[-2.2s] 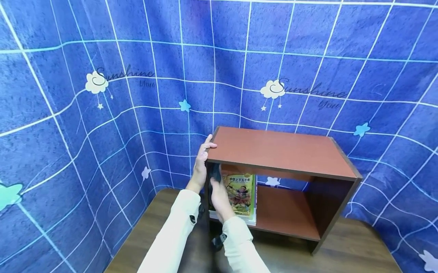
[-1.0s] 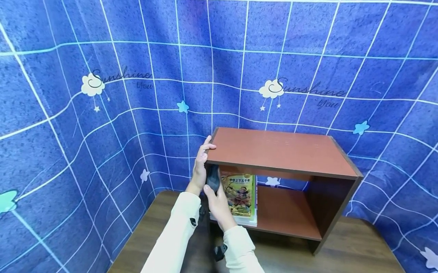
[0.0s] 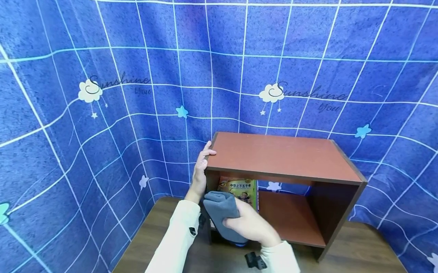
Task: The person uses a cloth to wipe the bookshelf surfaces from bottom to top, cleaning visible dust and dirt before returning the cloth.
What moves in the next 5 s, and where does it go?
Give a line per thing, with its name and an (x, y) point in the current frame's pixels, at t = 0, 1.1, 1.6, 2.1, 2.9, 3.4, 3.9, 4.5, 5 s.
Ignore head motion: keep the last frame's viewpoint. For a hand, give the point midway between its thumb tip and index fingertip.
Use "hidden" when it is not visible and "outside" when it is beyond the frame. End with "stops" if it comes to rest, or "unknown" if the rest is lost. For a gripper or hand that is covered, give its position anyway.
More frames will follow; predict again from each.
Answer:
gray cleaning cloth: (223, 214) (235, 124) (216, 132) (212, 140) (205, 156) (201, 167) (217, 158) (255, 130) (255, 136)
left hand: (207, 158) (205, 162) (206, 163) (205, 164) (207, 173) (209, 170) (207, 172) (205, 168) (206, 169)
right hand: (215, 205) (237, 124) (216, 134) (211, 140) (205, 157) (203, 168) (213, 156) (253, 129) (253, 135)

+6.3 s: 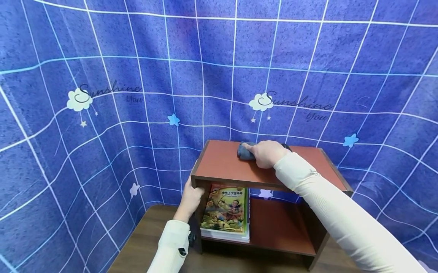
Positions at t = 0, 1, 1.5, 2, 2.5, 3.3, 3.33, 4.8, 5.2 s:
gray cleaning cloth: (246, 152) (251, 175) (270, 173) (287, 138) (295, 149) (300, 157) (300, 158) (313, 181) (314, 184)
right hand: (245, 151) (248, 176) (256, 175) (287, 135) (294, 148) (299, 157) (299, 157) (317, 181) (319, 184)

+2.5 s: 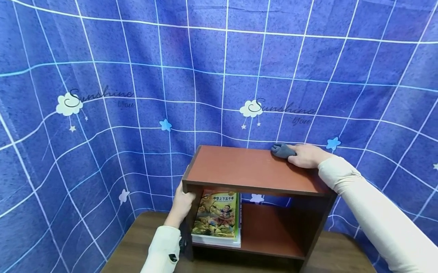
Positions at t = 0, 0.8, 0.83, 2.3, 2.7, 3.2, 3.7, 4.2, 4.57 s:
gray cleaning cloth: (283, 152) (287, 159) (288, 160) (299, 180) (301, 184) (305, 192) (310, 199) (302, 237) (299, 251)
right hand: (282, 150) (286, 158) (287, 159) (303, 181) (305, 183) (315, 189) (318, 198) (308, 235) (303, 250)

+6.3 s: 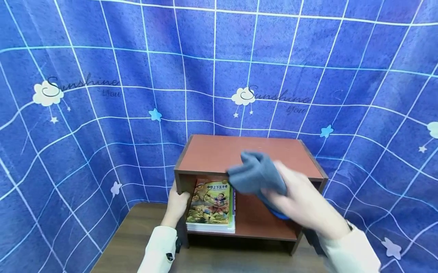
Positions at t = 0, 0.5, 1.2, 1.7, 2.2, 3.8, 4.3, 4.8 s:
gray cleaning cloth: (259, 180) (199, 120) (179, 141) (173, 156) (188, 167) (311, 164) (277, 207) (173, 175)
left hand: (181, 180) (180, 181) (179, 182) (181, 183) (185, 191) (182, 182) (180, 182) unknown
right hand: (255, 181) (206, 121) (184, 147) (181, 163) (188, 160) (317, 167) (272, 204) (174, 174)

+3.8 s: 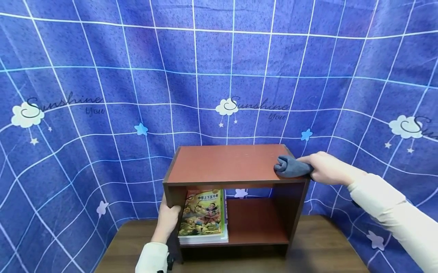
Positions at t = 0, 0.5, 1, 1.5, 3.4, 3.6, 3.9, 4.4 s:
gray cleaning cloth: (292, 167) (261, 210) (160, 187) (171, 186) hidden (273, 208) (212, 197) (195, 194)
right hand: (298, 169) (256, 208) (161, 186) (174, 183) unknown

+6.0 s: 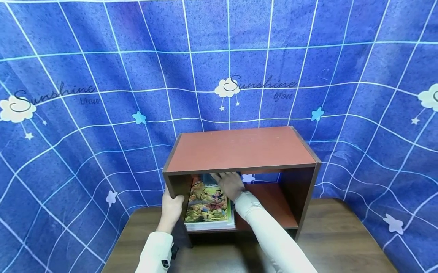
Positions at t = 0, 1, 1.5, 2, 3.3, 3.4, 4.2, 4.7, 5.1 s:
gray cleaning cloth: (211, 179) (257, 174) (265, 191) (277, 221) (220, 236) (211, 237) (190, 265) outside (217, 272)
right hand: (215, 177) (259, 175) (268, 195) (283, 228) (222, 244) (214, 244) (195, 259) outside (287, 169)

